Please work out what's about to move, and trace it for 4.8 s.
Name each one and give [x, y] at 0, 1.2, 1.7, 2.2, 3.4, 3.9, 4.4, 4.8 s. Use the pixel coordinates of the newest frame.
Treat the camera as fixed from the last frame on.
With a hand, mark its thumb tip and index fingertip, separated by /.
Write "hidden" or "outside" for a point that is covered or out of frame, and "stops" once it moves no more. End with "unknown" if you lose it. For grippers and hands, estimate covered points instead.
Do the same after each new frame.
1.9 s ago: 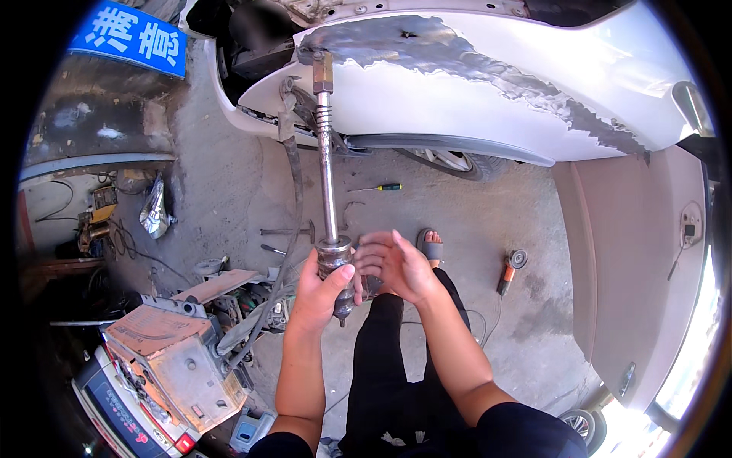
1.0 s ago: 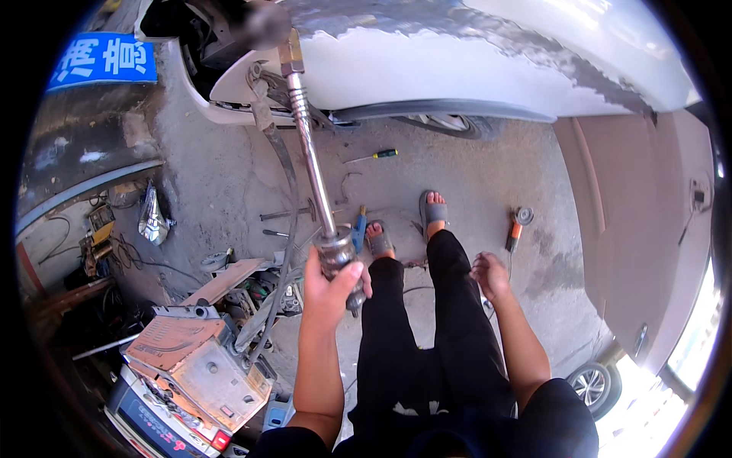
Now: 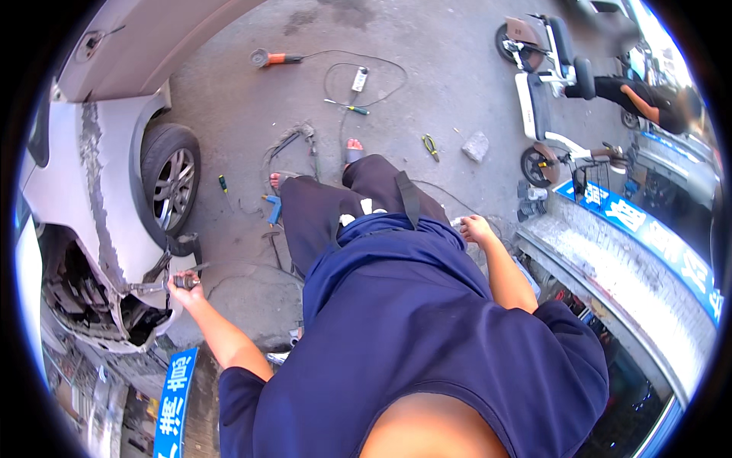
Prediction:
chrome slide hammer dent puller: [167, 284] [160, 284] [165, 305] [147, 296] [164, 296] [174, 291] [167, 277] [160, 273]
dark metal body hammer: [274, 247] [274, 247] [274, 247] [274, 247] [227, 214] [139, 209] [78, 243] [162, 149]
left hand: [169, 277]/[175, 278] [177, 272]/[180, 271] [184, 301]/[188, 296] [169, 294]/[175, 294] [186, 291]/[188, 289] [194, 279]/[195, 280] [192, 265]/[193, 267] [185, 264]/[186, 266]
right hand: [461, 219]/[460, 224] [375, 108]/[380, 112] [247, 203]/[254, 197] [281, 254]/[280, 254] [226, 218]/[236, 215] [144, 227]/[143, 215] [88, 273]/[76, 244] [163, 173]/[173, 162]

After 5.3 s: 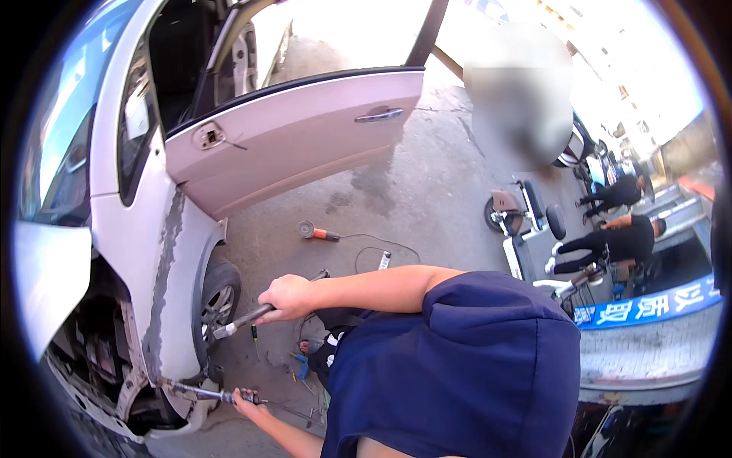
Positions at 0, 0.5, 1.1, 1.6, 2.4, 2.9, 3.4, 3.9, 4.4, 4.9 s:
chrome slide hammer dent puller: [207, 393] [214, 389] [206, 369] [213, 362] [215, 359] [213, 355] [213, 359] [209, 354] [212, 354] [219, 355]
dark metal body hammer: [253, 316] [231, 299] [193, 333] [183, 368] [182, 370] [181, 365] [174, 360] [163, 353] [112, 337] [132, 351]
left hand: [235, 389]/[236, 392] [234, 383]/[236, 385] [243, 372]/[243, 376] [245, 368]/[245, 375] [248, 366]/[247, 374] [248, 365]/[246, 373] [246, 367]/[242, 374] [248, 365]/[246, 372] stops
right hand: [262, 324]/[276, 310] [243, 303]/[263, 297] [201, 339]/[218, 339] [189, 368]/[188, 356] [186, 370]/[186, 357] [188, 367]/[186, 354] [182, 362]/[184, 349] [173, 363]/[178, 355] [118, 351]/[116, 341] [131, 354]/[137, 344]

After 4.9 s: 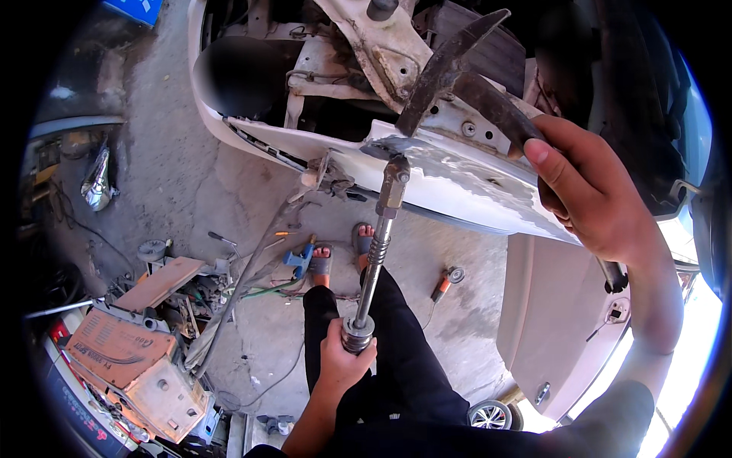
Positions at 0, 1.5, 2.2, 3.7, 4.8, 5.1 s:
chrome slide hammer dent puller: [379, 250] [386, 249] [414, 243] [413, 242] [419, 244] [419, 243]
dark metal body hammer: [503, 114] [506, 106] [342, 50] [312, 40] [334, 56] [335, 49]
left hand: [373, 342]/[357, 329] [378, 341]/[361, 329] [387, 334]/[370, 323] [397, 331]/[379, 320] stops
right hand: [530, 150]/[524, 163] [521, 128]/[517, 156] [349, 62]/[389, 25] [304, 54]/[351, 15] [311, 72]/[377, 35] [307, 61]/[384, 22]

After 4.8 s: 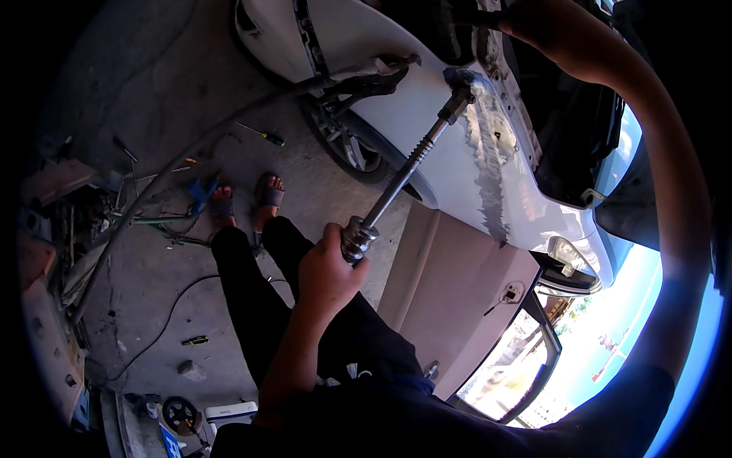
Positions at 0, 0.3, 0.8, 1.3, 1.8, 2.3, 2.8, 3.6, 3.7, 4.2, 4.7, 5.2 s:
chrome slide hammer dent puller: [406, 171] [407, 169] [408, 170] [406, 170] [401, 169] [413, 173] [405, 163] [362, 157] [362, 156] [372, 163] [386, 157] [391, 162]
dark metal body hammer: [489, 19] [492, 17] [494, 25] [491, 20] [481, 8] [500, 20] [550, 61] [316, 235] [316, 236] [325, 226] stops
left hand: [360, 256]/[344, 240] [361, 255]/[344, 241] [362, 256]/[346, 242] [364, 256]/[347, 242] [361, 256]/[343, 242] [370, 257]/[353, 243] [367, 255]/[349, 242] [353, 261]/[336, 242] [357, 263]/[338, 243] [358, 263]/[345, 245] [339, 275]/[320, 255] [340, 310]/[345, 286]
right hand: [507, 23]/[527, 35] [510, 18]/[532, 34] [511, 27]/[540, 48] [511, 23]/[540, 45] [499, 16]/[527, 34] [524, 34]/[545, 52] [546, 60]/[533, 57] [324, 247]/[326, 253] [325, 249]/[326, 254] [346, 202]/[337, 200] [412, 154]/[392, 184] [410, 147]/[384, 174]

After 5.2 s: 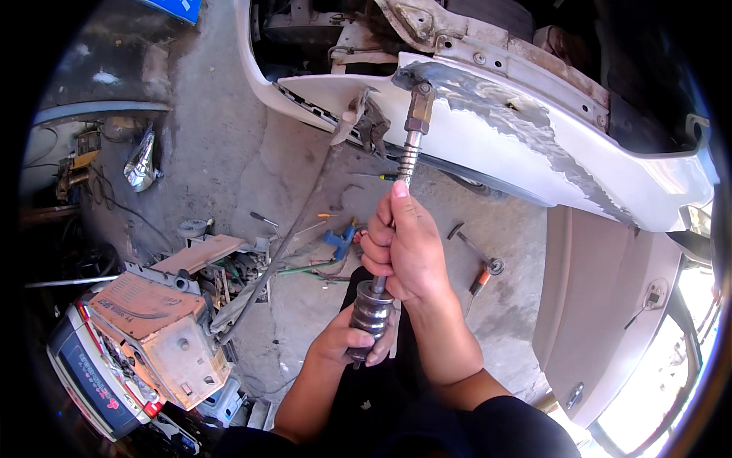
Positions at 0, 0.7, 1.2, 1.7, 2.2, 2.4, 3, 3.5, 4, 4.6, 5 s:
chrome slide hammer dent puller: [399, 200] [416, 282] [434, 303] [477, 308] [506, 306] [444, 336] [289, 379] [225, 385] [222, 409] [190, 384] [156, 345]
left hand: [369, 342]/[391, 320] [387, 351]/[383, 335] [435, 353]/[417, 340] [353, 405]/[351, 397] [419, 416]/[424, 412] [364, 432]/[368, 428] [242, 445]/[244, 440] [296, 443]/[300, 444] [174, 408]/[176, 407] [134, 357]/[137, 358] [84, 277]/[85, 275]
right hand: [407, 180]/[388, 216] [434, 264]/[420, 284] [436, 292]/[435, 306] [470, 295]/[470, 295] [488, 293]/[479, 300] [476, 321]/[480, 320] [349, 368]/[357, 361] [219, 385]/[229, 379] [216, 400]/[220, 407] [186, 376]/[190, 384] [152, 338]/[157, 347]

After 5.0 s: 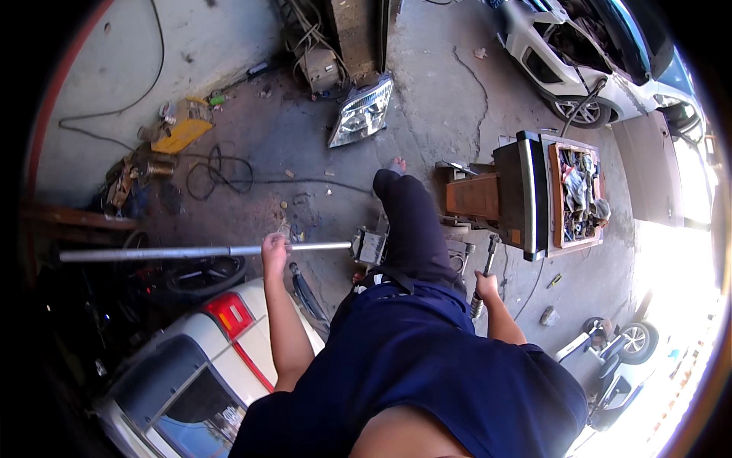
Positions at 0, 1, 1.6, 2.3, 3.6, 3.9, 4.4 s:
chrome slide hammer dent puller: [485, 275] [513, 123] [515, 23] outside hidden hidden hidden
left hand: [281, 235]/[282, 234] outside outside outside outside outside outside
right hand: [475, 271]/[478, 284] [503, 115]/[503, 128] [502, 19]/[503, 23] outside outside outside outside

